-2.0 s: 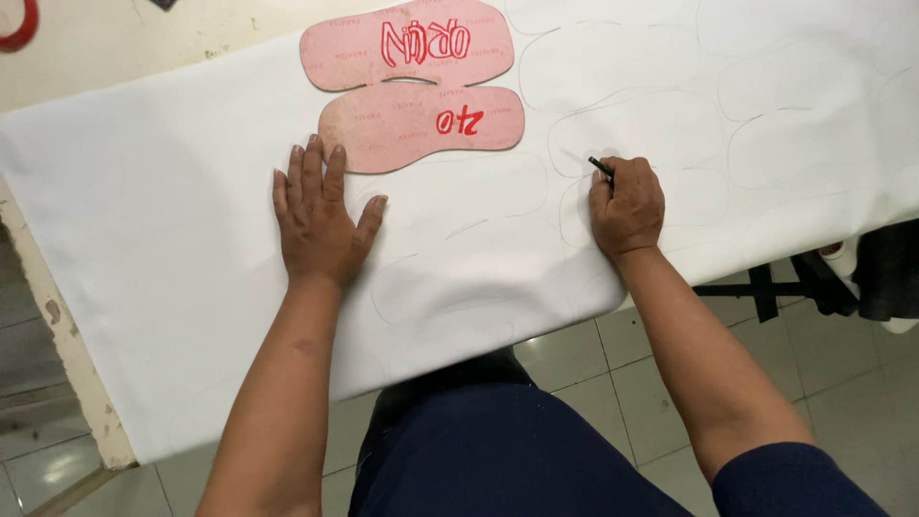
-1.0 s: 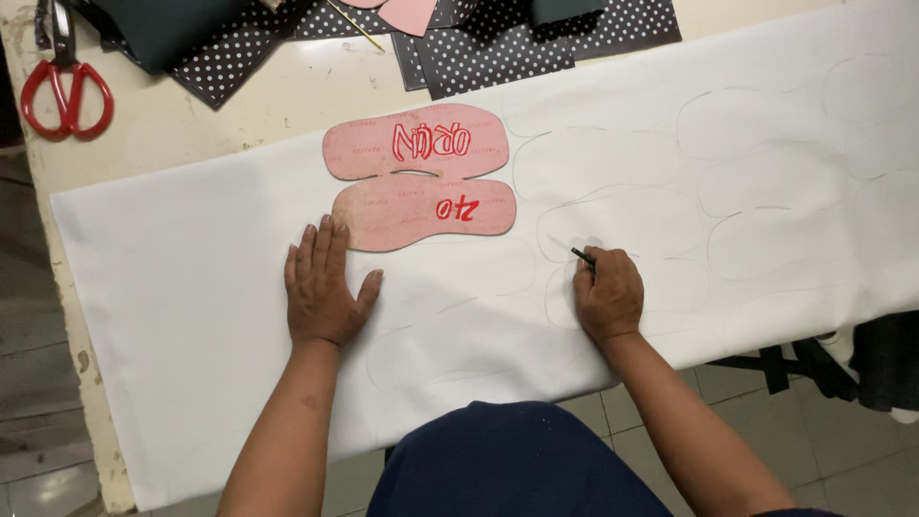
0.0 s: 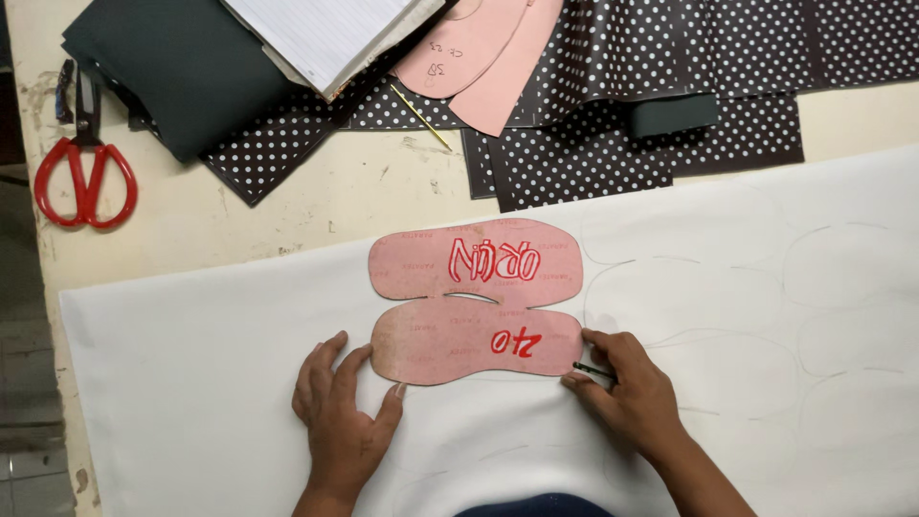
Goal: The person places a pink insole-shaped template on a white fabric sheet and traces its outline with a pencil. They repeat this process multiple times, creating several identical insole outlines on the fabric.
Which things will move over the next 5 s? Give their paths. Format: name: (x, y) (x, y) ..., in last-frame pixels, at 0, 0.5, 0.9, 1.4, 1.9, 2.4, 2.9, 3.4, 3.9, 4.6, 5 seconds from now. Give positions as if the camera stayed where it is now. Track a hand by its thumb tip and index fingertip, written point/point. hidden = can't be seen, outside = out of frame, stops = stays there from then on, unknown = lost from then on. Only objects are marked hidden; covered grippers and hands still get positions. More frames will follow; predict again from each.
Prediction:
left hand: (401, 390)/(367, 350) (391, 380)/(367, 346) (390, 375)/(363, 341) (394, 373)/(367, 341) (390, 380)/(365, 355) (389, 377)/(366, 348) (388, 368)/(365, 343) (391, 368)/(367, 343) (391, 366)/(367, 343) (393, 374)/(390, 333) (436, 300)/(401, 253)
right hand: (568, 379)/(586, 336) (564, 368)/(583, 326) (560, 364)/(579, 324) (560, 362)/(580, 321) (561, 374)/(579, 333) (563, 370)/(580, 327) (560, 364)/(579, 322) (565, 366)/(582, 322) (566, 362)/(580, 327) stops

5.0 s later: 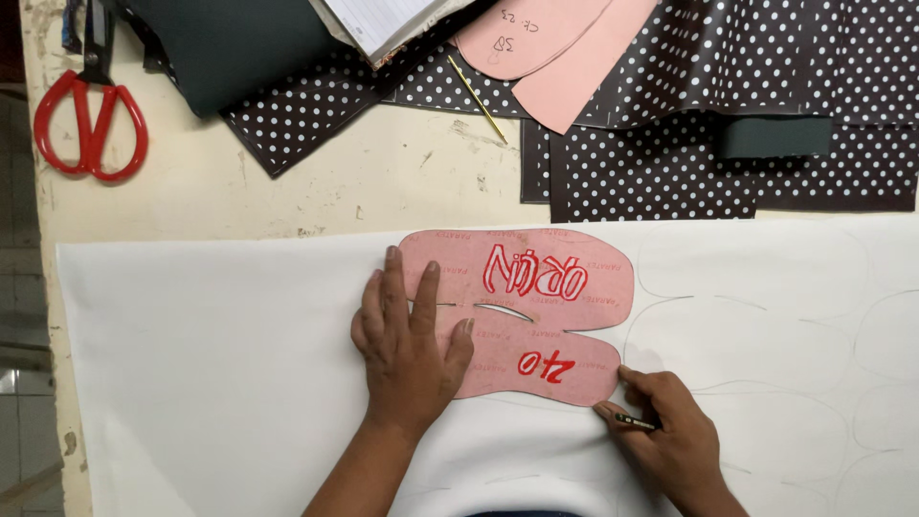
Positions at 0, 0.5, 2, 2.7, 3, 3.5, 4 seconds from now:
pink double-insole template: (511, 316) (511, 314) (503, 337) stops
dark pencil: (636, 422) (636, 417) outside (365, 420) (413, 396) (385, 311) (522, 291)
left hand: (462, 327)/(430, 271) (463, 320)/(422, 248) (545, 504)/(542, 464) outside/(537, 456) outside/(525, 457) outside/(534, 451) (529, 431)/(528, 375)
right hand: (602, 407)/(626, 373) (599, 403)/(621, 368) outside (354, 441)/(362, 423) (403, 410)/(418, 398) (362, 320)/(375, 309) (502, 290)/(507, 284)

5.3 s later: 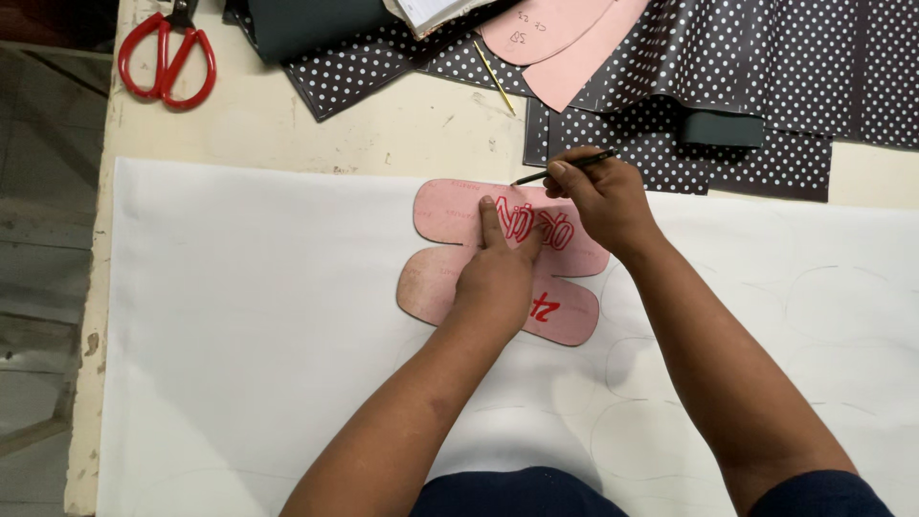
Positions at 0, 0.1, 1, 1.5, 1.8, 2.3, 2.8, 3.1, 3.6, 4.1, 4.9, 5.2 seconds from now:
pink double-insole template: (503, 260) (503, 260) (503, 260) (503, 260) (503, 260) (503, 260) (503, 260) (503, 260) (499, 296) (481, 445) (470, 442) (459, 448)
dark pencil: (563, 168) (575, 173) (588, 292) (602, 377) (495, 364) (542, 267) (556, 263) (540, 271) (623, 399) outside outside outside
left hand: (508, 274)/(541, 223) (503, 278)/(538, 226) (516, 317)/(513, 251) (469, 305)/(505, 254) (476, 306)/(500, 244) (482, 308)/(470, 304) (480, 307)/(468, 303) (475, 311)/(467, 306) (405, 361)/(378, 332) outside outside outside
right hand: (556, 164)/(550, 168) (567, 168)/(563, 176) (576, 296)/(578, 288) (586, 376)/(589, 367) (482, 371)/(483, 357) (532, 269)/(532, 262) (541, 259)/(547, 257) (530, 271)/(528, 268) (589, 388)/(591, 369) outside outside outside

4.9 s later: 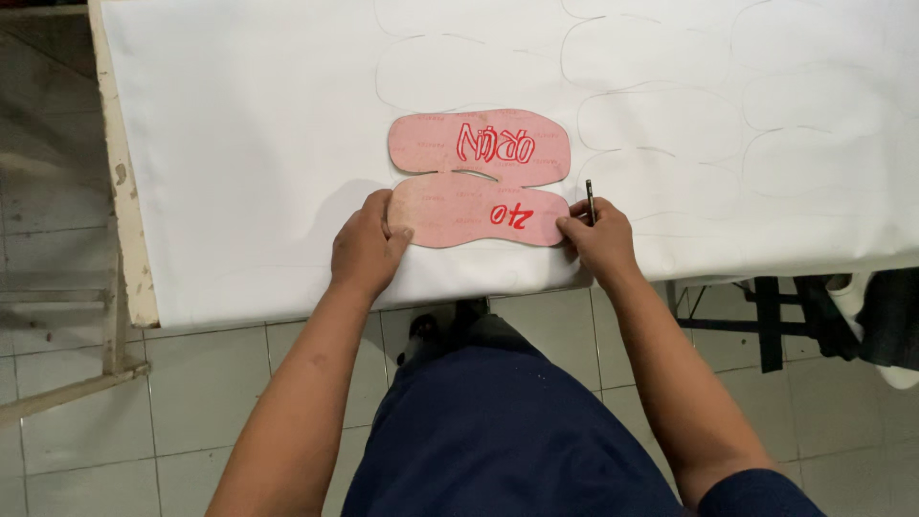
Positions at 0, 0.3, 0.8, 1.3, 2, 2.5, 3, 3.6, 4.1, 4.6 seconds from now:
dark pencil: (590, 211) (585, 225) (582, 221) (597, 211) (593, 221) (575, 226) (573, 230) (582, 222) (594, 221) (591, 212)
left hand: (406, 235)/(386, 198) (395, 239)/(375, 196) (407, 215)/(389, 174) (412, 207)/(394, 163) (409, 212)/(393, 169) (393, 228)/(377, 189) unknown
right hand: (556, 217)/(566, 215) (554, 221)/(556, 219) (563, 227)/(569, 198) (572, 217)/(569, 199) (573, 227)/(573, 205) (554, 236)/(564, 208) (557, 233)/(562, 201) (564, 231)/(560, 209) (568, 220)/(560, 217) (560, 209)/(563, 213)

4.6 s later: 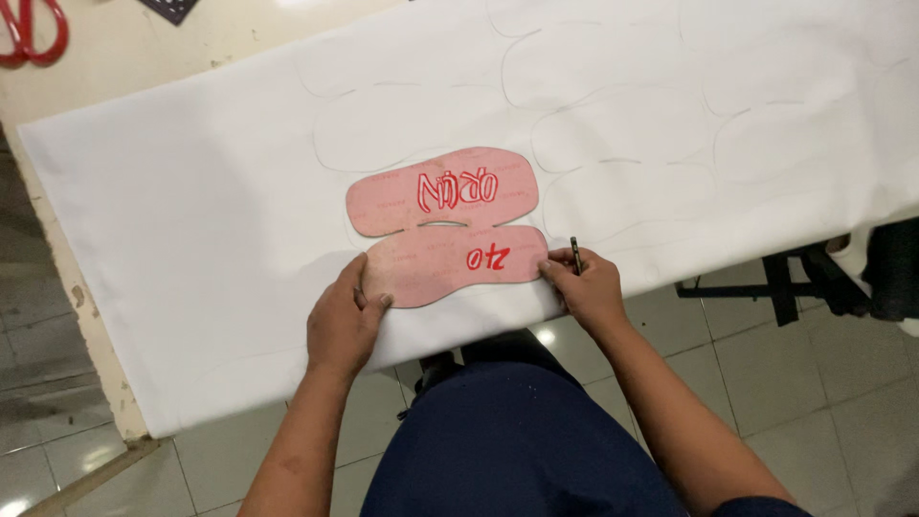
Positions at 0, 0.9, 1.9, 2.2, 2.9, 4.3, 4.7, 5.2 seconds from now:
dark pencil: (577, 260) (574, 245) (570, 258) (571, 267) (563, 267) (334, 269) (356, 243) (361, 339)
left hand: (386, 300)/(361, 257) (384, 280)/(360, 239) (381, 302)/(357, 261) (379, 311)/(355, 269) (382, 311)/(360, 270) (456, 313)/(454, 287) (454, 302)/(440, 281) (452, 300)/(440, 261)
right hand: (544, 263)/(548, 263) (542, 247)/(548, 253) (538, 263)/(545, 270) (537, 271)/(544, 278) (535, 272)/(550, 281) (321, 285)/(331, 275) (348, 251)/(355, 246) (358, 347)/(354, 338)

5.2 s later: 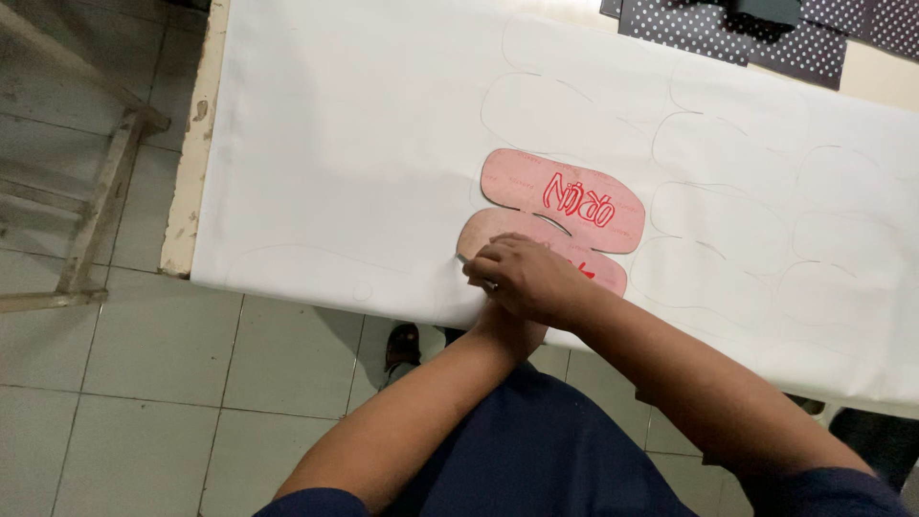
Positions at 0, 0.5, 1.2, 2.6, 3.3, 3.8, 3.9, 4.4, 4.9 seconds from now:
dark pencil: (481, 279) (488, 216) (526, 177) (663, 253) (693, 243) (611, 134) (573, 126) (518, 185) (593, 212)
left hand: (558, 287)/(565, 249) (555, 299)/(557, 282) (546, 284)/(555, 259) (542, 292)/(561, 261) (542, 294)/(564, 262) (549, 287)/(564, 257) (551, 285)/(564, 257) (543, 291)/(556, 262) (543, 294)/(558, 264)
right hand: (475, 284)/(476, 275) (476, 226)/(479, 218) (510, 180)/(520, 181) (654, 250)/(656, 247) (684, 232)/(683, 235) (599, 122)/(602, 128) (561, 120)/(563, 122) (509, 187)/(512, 181) (583, 213)/(580, 209)

